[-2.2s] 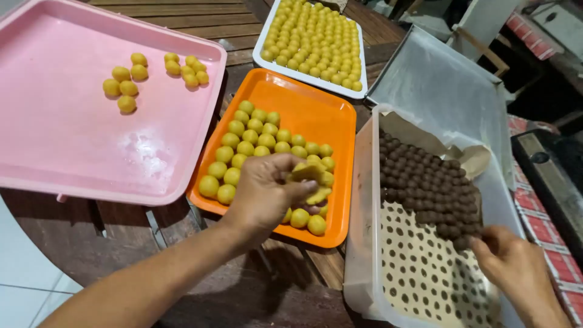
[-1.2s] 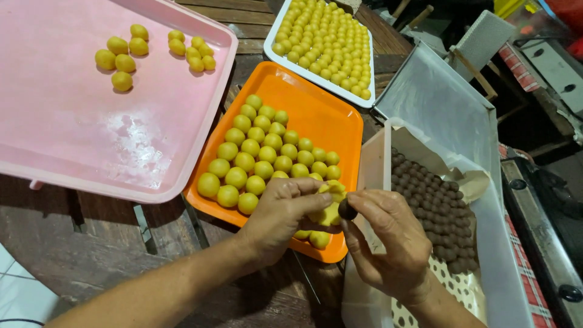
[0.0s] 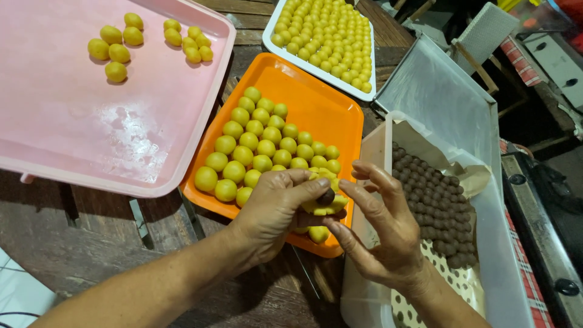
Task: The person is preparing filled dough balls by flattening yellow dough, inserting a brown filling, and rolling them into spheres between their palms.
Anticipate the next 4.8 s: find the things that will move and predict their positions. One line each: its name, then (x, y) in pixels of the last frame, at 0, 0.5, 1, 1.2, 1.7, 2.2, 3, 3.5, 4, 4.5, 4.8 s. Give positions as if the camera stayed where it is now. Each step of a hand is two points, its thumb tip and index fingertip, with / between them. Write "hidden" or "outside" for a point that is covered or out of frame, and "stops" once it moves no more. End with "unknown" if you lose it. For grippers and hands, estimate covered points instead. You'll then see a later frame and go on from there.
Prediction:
yellow dough piece: (326, 195) (321, 208) (326, 206) (330, 205) (337, 180) (350, 195) (353, 210) (337, 201) (352, 210) (353, 206) (349, 211)
brown filling ball: (325, 196) hidden hidden hidden (328, 177) (343, 199) (350, 208) (347, 207) (345, 206) (347, 200) (350, 206)
left hand: (332, 182)/(333, 186) (326, 186)/(323, 199) (331, 193)/(339, 199) (335, 193)/(349, 199) (328, 186)/(341, 170) (342, 210)/(352, 180) (346, 215)/(364, 202) (324, 186)/(352, 202) (341, 212)/(358, 204) (340, 207)/(354, 194) (343, 225)/(349, 184)
right hand: (333, 222)/(345, 184) (326, 231)/(321, 198) (338, 220)/(333, 193) (339, 218)/(339, 192) (367, 206)/(355, 166) (360, 217)/(358, 174) (371, 214)/(362, 195) (384, 213)/(373, 192) (372, 220)/(362, 216) (375, 211)/(367, 199) (372, 216)/(370, 185)

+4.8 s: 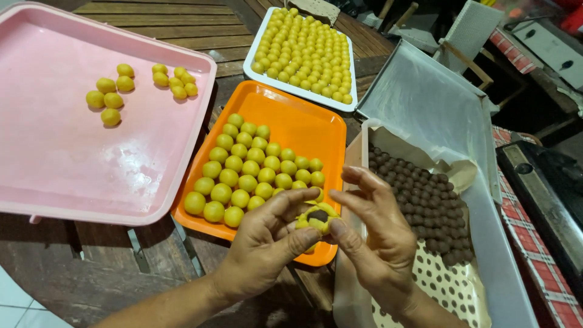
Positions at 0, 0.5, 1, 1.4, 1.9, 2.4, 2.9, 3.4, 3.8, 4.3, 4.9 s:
yellow dough piece: (317, 220) (314, 222) (313, 216) (310, 221) (316, 215) (323, 236) (316, 232) (311, 221) (314, 216) (312, 219) (318, 216)
brown filling ball: (318, 216) (317, 218) (313, 208) (316, 212) (320, 210) (325, 239) (319, 231) (317, 219) (318, 212) stops
left hand: (313, 234)/(319, 195) (315, 232)/(314, 200) (299, 207)/(309, 188) (304, 209)/(311, 215) (306, 219)/(323, 197) (316, 233)/(337, 223) (309, 220)/(327, 215) (303, 207)/(310, 208) (305, 207)/(304, 207) (309, 214)/(314, 210) (305, 214)/(318, 200)
right hand: (335, 223)/(332, 194) (337, 221)/(335, 195) (334, 227)/(333, 193) (326, 230)/(321, 210) (333, 225)/(328, 195) (327, 252)/(311, 198) (323, 243)/(316, 202) (321, 234)/(317, 192) (313, 242)/(320, 190) (320, 223)/(308, 201) (336, 223)/(326, 183)

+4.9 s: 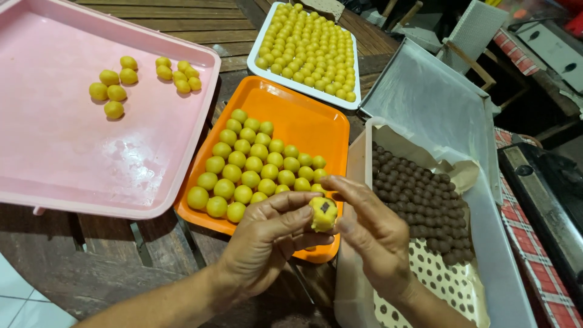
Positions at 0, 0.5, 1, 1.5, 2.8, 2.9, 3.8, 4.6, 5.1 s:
yellow dough piece: (322, 214) (323, 213) (323, 215) (324, 230) (320, 225) (319, 225) (323, 225) (316, 214) (315, 312)
left hand: (309, 212)/(322, 198) (313, 218)/(327, 194) (312, 223)/(328, 194) (318, 228)/(331, 214) (315, 232)/(314, 207) (316, 231)/(316, 209) (307, 209)/(328, 209) (300, 208)/(314, 195) outside/(313, 278)
right hand: (341, 221)/(331, 181) (347, 219)/(340, 181) (354, 223)/(338, 185) (336, 230)/(324, 209) (333, 236)/(326, 206) (332, 230)/(324, 206) (340, 244)/(329, 201) (398, 226)/(392, 166) outside/(329, 285)

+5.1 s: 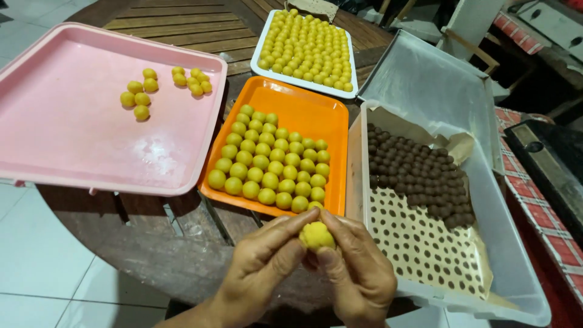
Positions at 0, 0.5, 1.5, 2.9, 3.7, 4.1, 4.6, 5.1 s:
yellow dough piece: (317, 237) (319, 285) outside (291, 281) (295, 280) (295, 290) (299, 296) (294, 289)
left hand: (300, 248)/(315, 213) (322, 312)/(323, 257) (293, 305)/(325, 309) (281, 268)/(298, 273) (283, 275)/(298, 274) (279, 281)/(296, 271) (287, 294)/(292, 279) (279, 278)/(298, 276)
right hand: (324, 253)/(327, 217) (330, 295)/(325, 258) outside (298, 286)/(289, 262) (306, 296)/(301, 250) (297, 305)/(295, 268) (293, 315)/(293, 274) (292, 302)/(296, 272)

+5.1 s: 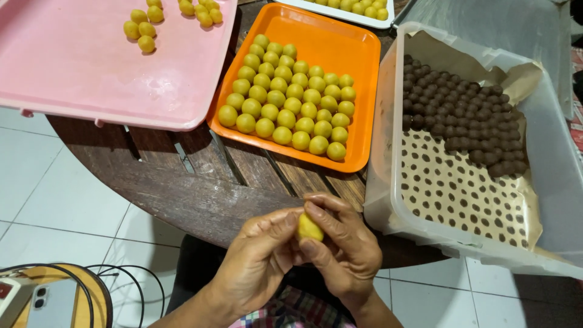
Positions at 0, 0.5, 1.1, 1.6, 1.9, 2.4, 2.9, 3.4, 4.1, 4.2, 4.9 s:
yellow dough piece: (310, 228) (309, 226) (308, 228) (307, 226) (309, 227) (307, 229) (306, 227) (304, 225) (301, 218) stops
left hand: (294, 216)/(315, 216) (298, 219)/(322, 208) (300, 227)/(311, 211) (296, 222)/(312, 204) (298, 224)/(309, 212) (297, 222)/(314, 210) (297, 223)/(313, 214) (293, 218)/(309, 216) (289, 207)/(309, 212) (284, 203)/(308, 212) (289, 209)/(310, 217)
right hand: (306, 240)/(311, 208) (315, 239)/(314, 206) (302, 241)/(308, 209) (308, 247)/(315, 200) (304, 238)/(307, 206) (303, 249)/(308, 204) (301, 254)/(302, 202) (311, 234)/(303, 202) (309, 225)/(299, 195) (316, 220)/(308, 188) (310, 226)/(294, 193)

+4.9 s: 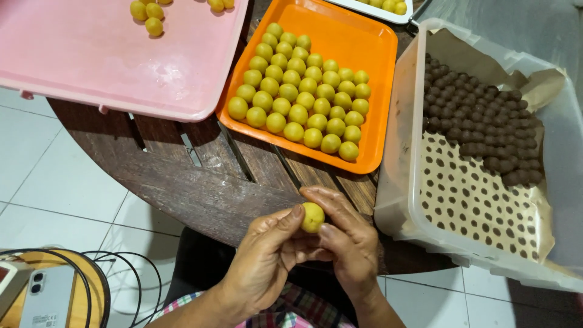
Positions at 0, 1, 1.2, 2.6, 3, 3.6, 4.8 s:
yellow dough piece: (312, 218) (308, 218) (307, 218) hidden (233, 251) (251, 236) (239, 249)
left hand: (300, 209)/(321, 218) (301, 210)/(318, 225) (298, 208)/(317, 222) (211, 181)/(273, 166) (219, 188)/(272, 176) (214, 190)/(262, 177) (207, 189)/(268, 165)
right hand: (323, 228)/(307, 193) (306, 223)/(305, 195) (322, 217)/(310, 184) (243, 227)/(235, 157) (257, 230)/(247, 152) (238, 226)/(233, 153) (245, 252)/(251, 178)

